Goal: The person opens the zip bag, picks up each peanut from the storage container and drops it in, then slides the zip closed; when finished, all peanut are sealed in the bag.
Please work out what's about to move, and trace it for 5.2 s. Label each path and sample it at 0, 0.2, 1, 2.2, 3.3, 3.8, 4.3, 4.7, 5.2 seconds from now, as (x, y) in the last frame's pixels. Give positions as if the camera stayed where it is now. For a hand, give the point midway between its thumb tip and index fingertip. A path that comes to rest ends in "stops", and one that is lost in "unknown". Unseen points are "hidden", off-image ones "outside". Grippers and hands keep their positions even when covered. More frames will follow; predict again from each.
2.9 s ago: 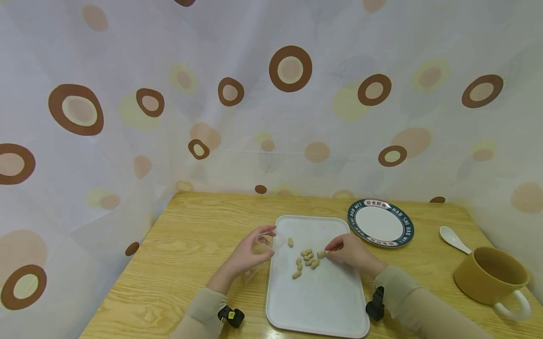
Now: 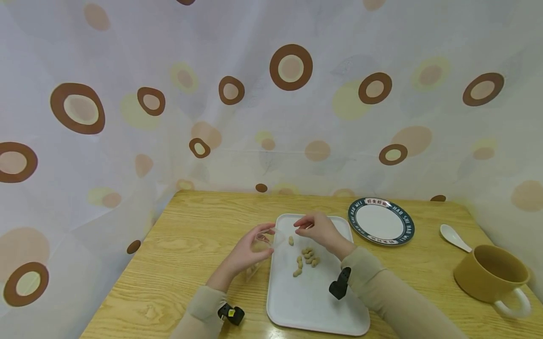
peanut in shell: (291, 241) (291, 241) (291, 240) (291, 240) (278, 225) hidden hidden hidden hidden
right hand: (301, 226) (301, 229) (297, 235) (297, 237) (286, 223) (287, 224) (301, 227) (312, 231) (316, 240)

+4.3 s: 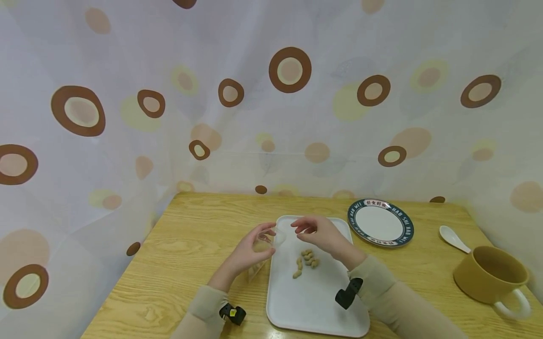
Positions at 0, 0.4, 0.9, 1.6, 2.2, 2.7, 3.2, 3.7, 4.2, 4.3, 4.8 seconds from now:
peanut in shell: (306, 252) (306, 252) (306, 252) (306, 252) (306, 252) (306, 252) (308, 247) (301, 231) (281, 230) (275, 236) hidden
right hand: (300, 228) (311, 233) (315, 242) (314, 247) (314, 249) (315, 249) (315, 242) (309, 228) (291, 227) (288, 228) (295, 228)

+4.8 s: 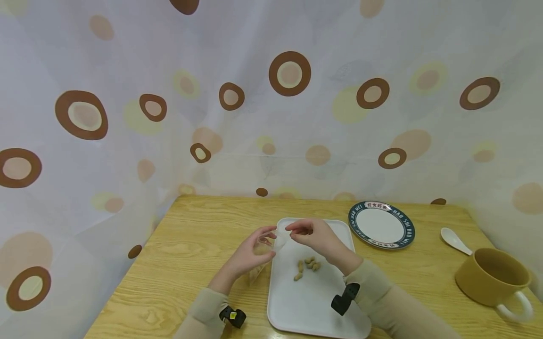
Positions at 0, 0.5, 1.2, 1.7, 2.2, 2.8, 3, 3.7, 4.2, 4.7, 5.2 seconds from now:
peanut in shell: (310, 260) (310, 260) (310, 260) (310, 260) (310, 260) (308, 261) (308, 261) (309, 258) (306, 259) (304, 246) (287, 231)
right hand: (295, 230) (308, 234) (315, 246) (317, 251) (317, 255) (316, 257) (316, 257) (318, 256) (311, 256) (309, 244) (293, 229)

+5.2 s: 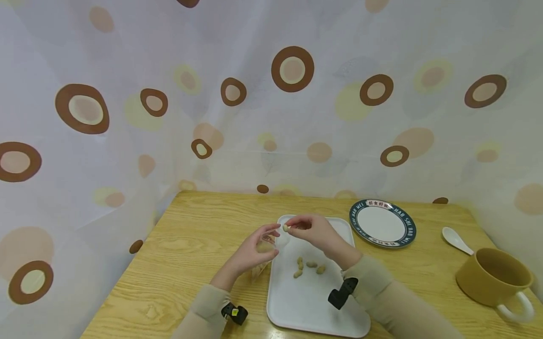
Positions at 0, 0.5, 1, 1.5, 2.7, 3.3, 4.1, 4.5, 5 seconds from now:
peanut in shell: (321, 269) (321, 269) (321, 269) (321, 269) (320, 270) (320, 271) (301, 237) (284, 230) hidden
right hand: (293, 226) (286, 228) (298, 230) (311, 239) (321, 261) (323, 267) (305, 233) (292, 228) (299, 229)

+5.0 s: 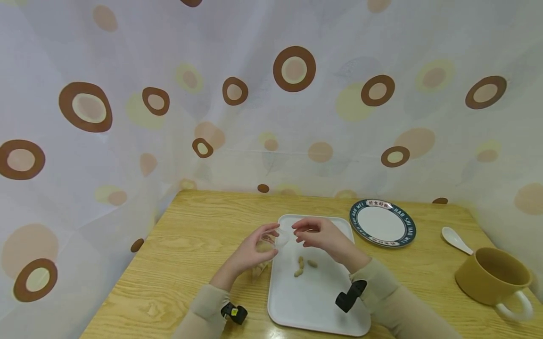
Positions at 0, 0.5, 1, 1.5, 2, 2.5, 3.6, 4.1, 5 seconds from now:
peanut in shell: (312, 264) (312, 264) (312, 264) (311, 263) (311, 263) (312, 250) (288, 229) hidden hidden
right hand: (299, 228) (308, 235) (313, 247) (313, 254) (314, 256) (315, 245) (293, 225) (293, 228) (301, 241)

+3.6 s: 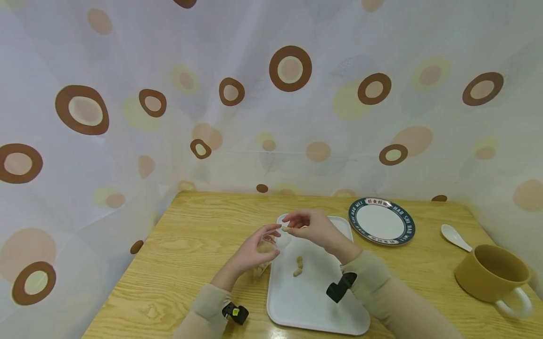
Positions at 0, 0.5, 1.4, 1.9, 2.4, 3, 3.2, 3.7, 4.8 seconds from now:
peanut in shell: (300, 262) (300, 262) (300, 262) (300, 263) (300, 265) (300, 267) (300, 262) (298, 236) hidden
right hand: (292, 224) (291, 227) (300, 241) (301, 252) (302, 257) (304, 257) (305, 252) (304, 227) (299, 230)

